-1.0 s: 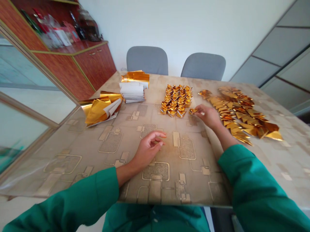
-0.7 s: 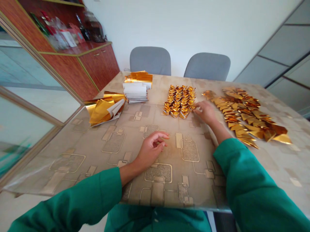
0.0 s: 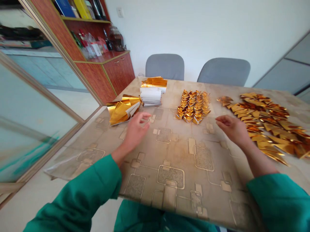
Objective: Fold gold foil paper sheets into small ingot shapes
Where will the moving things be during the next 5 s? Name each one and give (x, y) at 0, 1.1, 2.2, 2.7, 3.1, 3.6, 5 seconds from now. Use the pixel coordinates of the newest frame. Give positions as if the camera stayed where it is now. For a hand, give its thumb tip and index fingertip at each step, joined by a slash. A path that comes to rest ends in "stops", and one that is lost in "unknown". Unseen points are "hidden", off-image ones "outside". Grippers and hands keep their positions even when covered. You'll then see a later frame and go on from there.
gold foil paper sheet with white back: hidden hidden (185, 154) (188, 148) stops
right hand: (217, 122)/(216, 122) (198, 143)/(197, 144) (201, 159)/(187, 152) (203, 162)/(193, 157) (196, 146)/(199, 150) (195, 145)/(199, 149) (195, 148)/(193, 146)

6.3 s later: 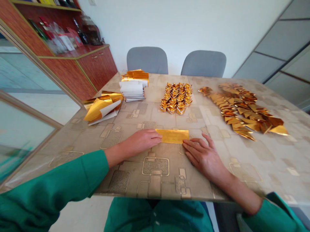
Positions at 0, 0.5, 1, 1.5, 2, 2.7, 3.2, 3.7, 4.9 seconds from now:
left hand: (159, 142)/(163, 143) (161, 142)/(162, 143) (161, 140)/(161, 141) (163, 138)/(159, 138) (162, 136)/(157, 136) (160, 135)/(159, 135) (160, 147)/(169, 143) (160, 149)/(171, 144) (164, 139)/(165, 139)
right hand: (187, 150)/(182, 145) (173, 146)/(172, 143) (171, 144)/(172, 146) (170, 139)/(173, 145) (171, 138)/(172, 143) (171, 138)/(172, 140) (175, 139)/(175, 143) (177, 153)/(172, 149) (178, 149)/(173, 140)

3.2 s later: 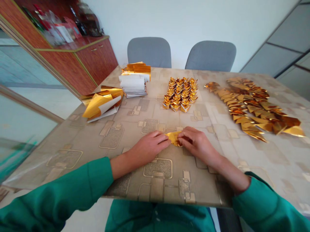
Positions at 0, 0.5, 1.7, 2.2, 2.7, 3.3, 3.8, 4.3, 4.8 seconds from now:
gold foil paper sheet with white back: (174, 138) (179, 137) (177, 134) (174, 142) (173, 144) (170, 147) (170, 143) stops
left hand: (163, 147)/(172, 142) (162, 149)/(174, 144) (167, 138)/(168, 139) (169, 139)/(170, 136) (169, 141)/(175, 138) (171, 142)/(177, 141) (161, 151)/(166, 150) (157, 165)/(164, 160) (158, 165)/(164, 162)
right hand: (179, 139)/(178, 143) (180, 154)/(175, 149) (182, 149)/(176, 140) (182, 153)/(177, 153) (182, 153)/(175, 152) (172, 156)/(170, 157) (171, 150)/(173, 153) (171, 149)/(174, 152) (171, 149)/(172, 149)

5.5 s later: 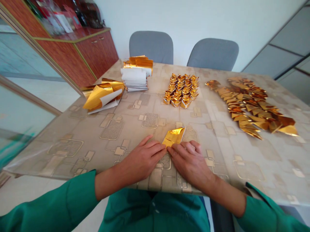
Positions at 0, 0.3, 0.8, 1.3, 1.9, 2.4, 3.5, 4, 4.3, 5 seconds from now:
left hand: (159, 159)/(167, 152) (157, 160)/(165, 153) (154, 159)/(161, 154) (161, 156)/(165, 152) (169, 145)/(164, 145) (165, 139)/(168, 129) (163, 142)/(168, 140) (162, 144)/(169, 137) stops
right hand: (172, 156)/(168, 149) (179, 155)/(172, 149) (181, 154)/(174, 148) (183, 154)/(177, 149) (176, 128)/(175, 129) (179, 134)/(180, 136) (174, 133)/(175, 134) (172, 131)/(175, 132) (172, 130)/(176, 132) (172, 129)/(174, 128)

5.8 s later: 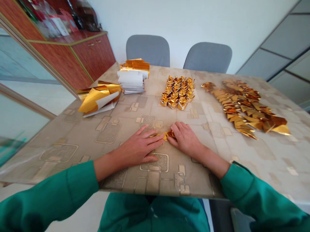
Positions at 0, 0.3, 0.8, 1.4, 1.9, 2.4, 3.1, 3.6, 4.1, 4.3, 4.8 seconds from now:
gold foil paper sheet with white back: (166, 136) (165, 136) (167, 136) (169, 135) (168, 135) (168, 135) (169, 133) (170, 120) (171, 128) (172, 128) (164, 125)
left hand: (158, 159)/(165, 141) (157, 161)/(164, 142) (161, 159)/(167, 142) (158, 159)/(166, 142) (157, 158)/(164, 144) (165, 137)/(164, 132) (168, 132)/(168, 134) (169, 120)/(164, 121) (172, 127)/(170, 127) (170, 127)/(171, 128) (165, 125)/(162, 123)
right hand: (169, 136)/(171, 133) (168, 136)/(170, 134) (173, 134)/(173, 135) (173, 131)/(173, 132) (173, 134)/(177, 131) (174, 133)/(175, 130) (174, 130)/(176, 132) (176, 127)/(174, 123) (173, 132)/(175, 129) (174, 132)/(175, 129) (176, 134)/(171, 122)

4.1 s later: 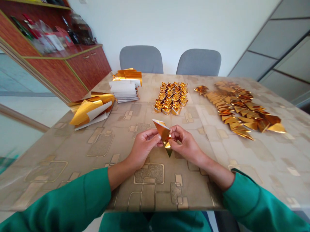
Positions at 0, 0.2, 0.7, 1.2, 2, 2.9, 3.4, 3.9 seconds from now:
gold foil paper sheet with white back: (165, 135) (165, 135) (157, 133) (158, 137) (160, 134) (160, 135) (157, 133) (158, 134)
left hand: (164, 134)/(164, 134) (163, 135)/(165, 135) (158, 133)/(156, 131) (161, 139)/(159, 136) (163, 140)/(163, 136) (166, 143)/(167, 139) (161, 137)/(160, 136) (163, 138)/(161, 135)
right hand: (167, 140)/(169, 137) (168, 140)/(169, 137) (170, 141)/(163, 130) (166, 150)/(160, 147) (167, 139)/(170, 143) (165, 142)/(163, 143) (163, 141)/(167, 143) (162, 142)/(168, 146)

